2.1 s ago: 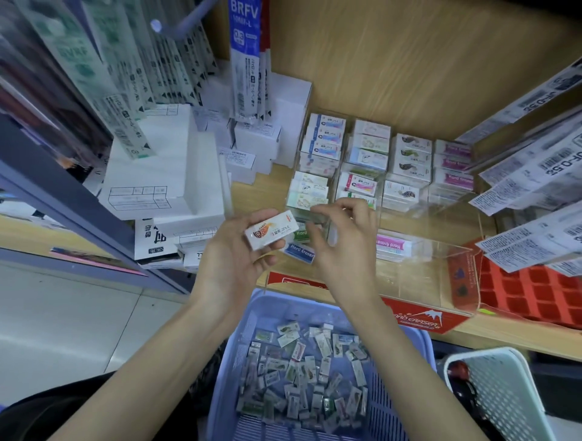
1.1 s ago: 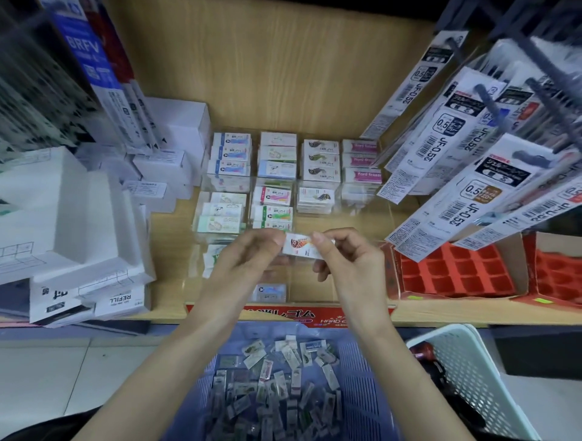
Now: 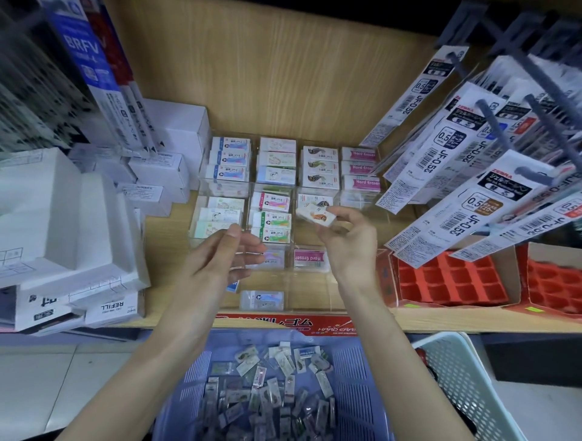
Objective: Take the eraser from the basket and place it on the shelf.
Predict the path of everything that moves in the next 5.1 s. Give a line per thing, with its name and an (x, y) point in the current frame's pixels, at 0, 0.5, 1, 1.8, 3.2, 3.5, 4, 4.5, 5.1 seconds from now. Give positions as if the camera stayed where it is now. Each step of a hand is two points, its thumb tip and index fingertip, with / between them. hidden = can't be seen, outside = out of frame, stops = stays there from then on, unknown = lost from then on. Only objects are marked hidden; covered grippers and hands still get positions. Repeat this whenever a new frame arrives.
white eraser with orange feather print: (316, 215) (309, 228) (309, 231) (309, 227) hidden hidden hidden (312, 233) (312, 233)
white eraser with green feather print: hidden hidden hidden hidden hidden hidden (272, 396) (281, 395) (309, 388)
left hand: (234, 226)/(261, 243) (243, 236)/(267, 254) (246, 239)/(268, 258) (240, 243)/(261, 259) (195, 394)/(174, 357) (191, 389)/(169, 356) (187, 391)/(169, 357) (248, 416)/(240, 377) (288, 383)/(300, 358)
right hand: (318, 224)/(327, 206) (318, 229)/(315, 211) (320, 225)/(322, 216) (311, 224)/(317, 212) (262, 400)/(276, 374) (248, 412)/(264, 381) (278, 409)/(270, 382) (282, 414)/(256, 384) (289, 398)/(294, 328)

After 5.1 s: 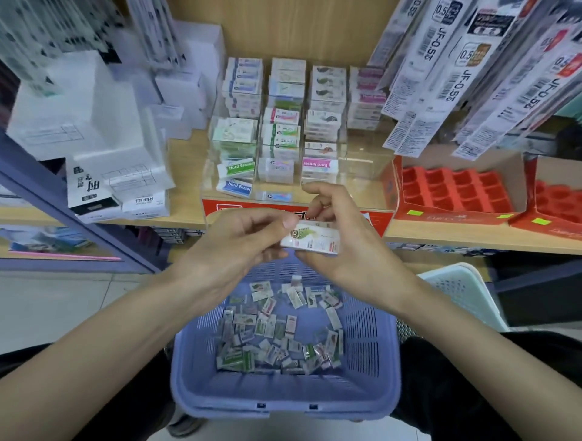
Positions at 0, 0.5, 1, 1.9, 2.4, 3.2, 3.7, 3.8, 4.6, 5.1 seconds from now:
white eraser with green feather print: (311, 238) (306, 231) (324, 213) (298, 205) (269, 203) (271, 204) (280, 169) (270, 159) (266, 133) (263, 131)
white eraser with orange feather print: hidden (309, 203) (285, 192) (258, 209) (229, 207) (242, 208) (242, 169) (234, 160) (229, 137) (226, 135)
white eraser with black feather print: hidden hidden hidden hidden (310, 197) (298, 197) (316, 153) (323, 140) (332, 116) (325, 105)
left hand: (292, 220)/(304, 220) (288, 214)/(294, 191) (268, 196)/(271, 186) (278, 205)/(280, 193) (248, 201)/(245, 194) (263, 204)/(264, 194) (262, 162)/(260, 157) (253, 152)/(251, 148) (247, 129)/(247, 126) (243, 125)/(243, 125)
right hand: (294, 249)/(298, 188) (312, 216)/(315, 203) (337, 197)/(329, 191) (310, 193)/(308, 198) (360, 157)/(316, 174) (288, 225)/(293, 162) (307, 171)/(307, 139) (318, 163)/(318, 128) (328, 126)/(328, 111) (304, 123)/(315, 125)

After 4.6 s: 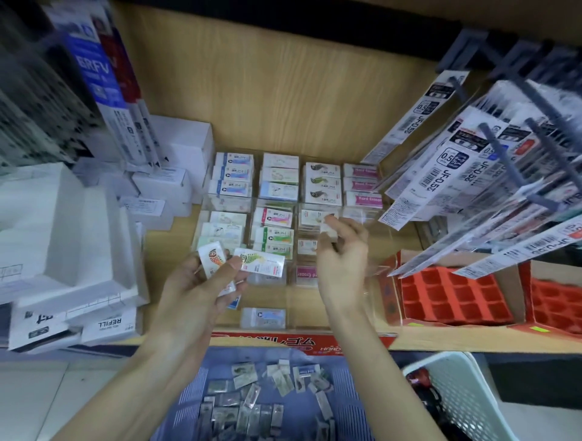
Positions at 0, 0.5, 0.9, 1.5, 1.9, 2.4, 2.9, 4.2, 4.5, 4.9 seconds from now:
white eraser with green feather print: (259, 263) (255, 261) (260, 261) (285, 295) (309, 268) (340, 263) (332, 243) (317, 236) (317, 236) hidden
white eraser with orange feather print: (216, 267) (213, 266) (218, 265) (244, 271) (237, 275) (246, 272) (257, 267) (280, 269) (308, 255) (316, 239)
white eraser with black feather print: (328, 227) (321, 215) stops
left hand: (237, 259)/(238, 250) (233, 258)/(233, 248) (240, 258)/(236, 250) (266, 269)/(265, 253) (241, 250)/(251, 256) (237, 259)/(261, 257) (248, 256)/(261, 251) (278, 265)/(284, 251) (276, 254)/(278, 241) (280, 283)/(291, 283)
right hand: (324, 234)/(324, 216) (298, 228)/(309, 226) (320, 238)/(309, 227) (276, 309)/(270, 258) (298, 282)/(307, 239) (340, 250)/(355, 244) (334, 246)/(335, 228) (300, 272)/(295, 242) (311, 269)/(314, 243) (317, 242)/(330, 224)

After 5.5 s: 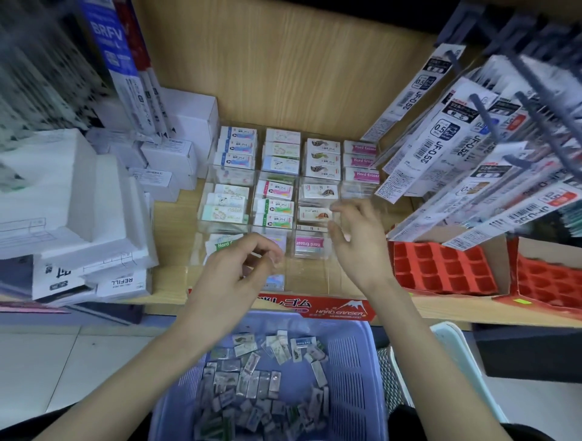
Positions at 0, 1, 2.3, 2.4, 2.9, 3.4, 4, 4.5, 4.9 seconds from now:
green-label Hard Eraser: hidden hidden (227, 407) (233, 416) (252, 327) (261, 291) (231, 256) (230, 242) (228, 236)
white and blue eraser: hidden hidden (261, 383) (269, 383) (310, 314) (283, 307) (260, 269) (303, 255) (304, 268)
left hand: (271, 255)/(284, 261) (184, 381)/(175, 360) (196, 380)/(178, 354) (222, 387)/(215, 354) (226, 297)/(229, 300) (240, 276)/(244, 274) (237, 264)/(241, 239) (217, 260)/(222, 237) (215, 252)/(208, 238)
right hand: (333, 224)/(329, 210) (246, 415)/(255, 392) (233, 410)/(241, 394) (236, 417)/(246, 398) (309, 296)/(296, 310) (262, 300)/(264, 266) (238, 264)/(237, 239) (286, 243)/(292, 220) (288, 256)/(292, 237)

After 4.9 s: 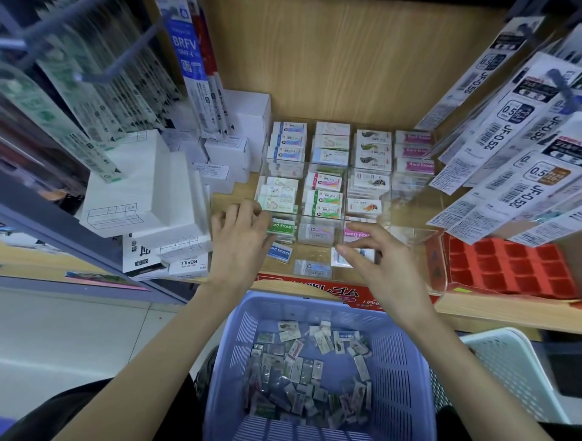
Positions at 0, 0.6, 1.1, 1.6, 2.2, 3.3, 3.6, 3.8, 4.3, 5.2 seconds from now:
white and blue eraser: (353, 257) (342, 273) (333, 238) (318, 248) (333, 175) (323, 210) stops
green-label Hard Eraser: hidden hidden (361, 293) (356, 268) (360, 186) (355, 215) (344, 263) (338, 272) (313, 257) (273, 224)
left hand: (266, 240)/(260, 227) (333, 295)/(333, 251) (318, 248)/(331, 260) (301, 233)/(307, 234) (283, 209)/(286, 203) (283, 211)/(288, 205) (333, 255)/(337, 251) (333, 254)/(336, 254) (296, 249)/(302, 253) (259, 288)/(237, 252)
right hand: (337, 245)/(342, 226) (333, 259)/(348, 265) (330, 253)/(335, 238) (322, 260)/(323, 245) (339, 179)/(342, 160) (337, 209)/(324, 182) (332, 267)/(349, 229) (327, 278)/(342, 239) (310, 272)/(313, 252) (291, 259)/(292, 255)

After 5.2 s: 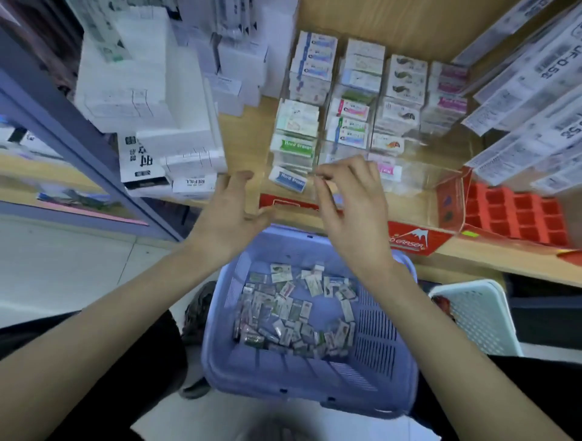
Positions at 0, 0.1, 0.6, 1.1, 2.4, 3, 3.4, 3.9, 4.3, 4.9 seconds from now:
white and blue eraser: hidden hidden hidden hidden (341, 260) (373, 232) (371, 230) (362, 157) (347, 129) (348, 134)
white and green eraser: hidden hidden hidden hidden (415, 266) (409, 263) (420, 254) (395, 178) (374, 131) (375, 134)
left hand: (274, 210)/(251, 171) (252, 244)/(234, 210) (241, 281)/(225, 250) (240, 281)/(224, 249) (332, 275)/(321, 265) (368, 228)/(369, 229) (360, 206)/(368, 209) (340, 161)/(338, 157) (300, 211)/(263, 175) (322, 172)/(292, 136)
right hand: (320, 174)/(319, 172) (319, 248)/(316, 248) (292, 336)/(303, 309) (275, 332)/(286, 312) (394, 249)/(386, 254) (376, 248)/(374, 251) (375, 258)/(382, 227) (369, 173)/(374, 144) (355, 138)/(352, 120) (350, 140)/(351, 111)

